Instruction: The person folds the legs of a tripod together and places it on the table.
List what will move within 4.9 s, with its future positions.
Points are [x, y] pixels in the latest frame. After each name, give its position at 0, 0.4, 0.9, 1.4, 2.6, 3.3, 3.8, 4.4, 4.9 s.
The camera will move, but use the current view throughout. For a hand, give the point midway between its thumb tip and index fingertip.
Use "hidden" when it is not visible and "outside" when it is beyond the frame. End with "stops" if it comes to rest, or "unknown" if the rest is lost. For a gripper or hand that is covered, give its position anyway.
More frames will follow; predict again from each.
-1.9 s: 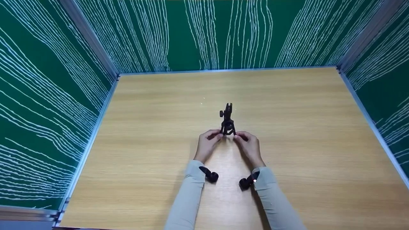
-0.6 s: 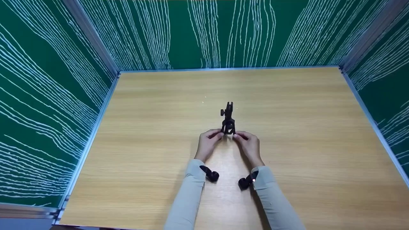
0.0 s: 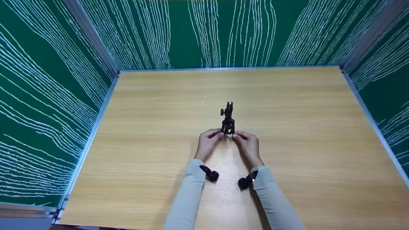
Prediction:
right hand: [242, 132] [242, 133] [241, 134] [240, 137] [239, 139] [238, 140] stops

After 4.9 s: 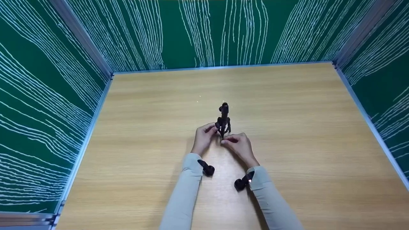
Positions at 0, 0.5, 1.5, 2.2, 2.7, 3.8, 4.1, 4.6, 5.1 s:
left hand: [227, 124] [225, 125] [230, 133] stops
right hand: [231, 139] [233, 137] [239, 130] [238, 127] [238, 128] stops

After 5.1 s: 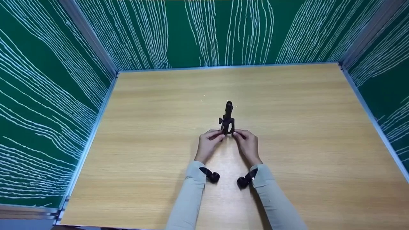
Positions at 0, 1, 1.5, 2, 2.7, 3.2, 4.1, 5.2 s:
left hand: [232, 132] [232, 132] [229, 131] [226, 116] [237, 103] [239, 104] [240, 103] [226, 102]
right hand: [242, 130] [241, 130] [241, 130] [241, 131] [241, 130] [240, 130] [241, 130] [253, 125]

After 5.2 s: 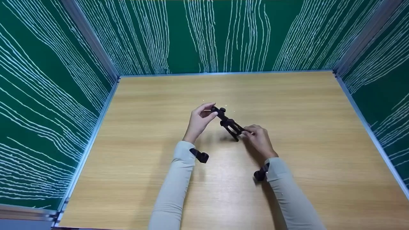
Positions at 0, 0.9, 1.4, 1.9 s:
small black tripod: [227, 122] [227, 127] [224, 130] [224, 131]
left hand: [224, 107] [218, 119] [213, 125] [213, 127]

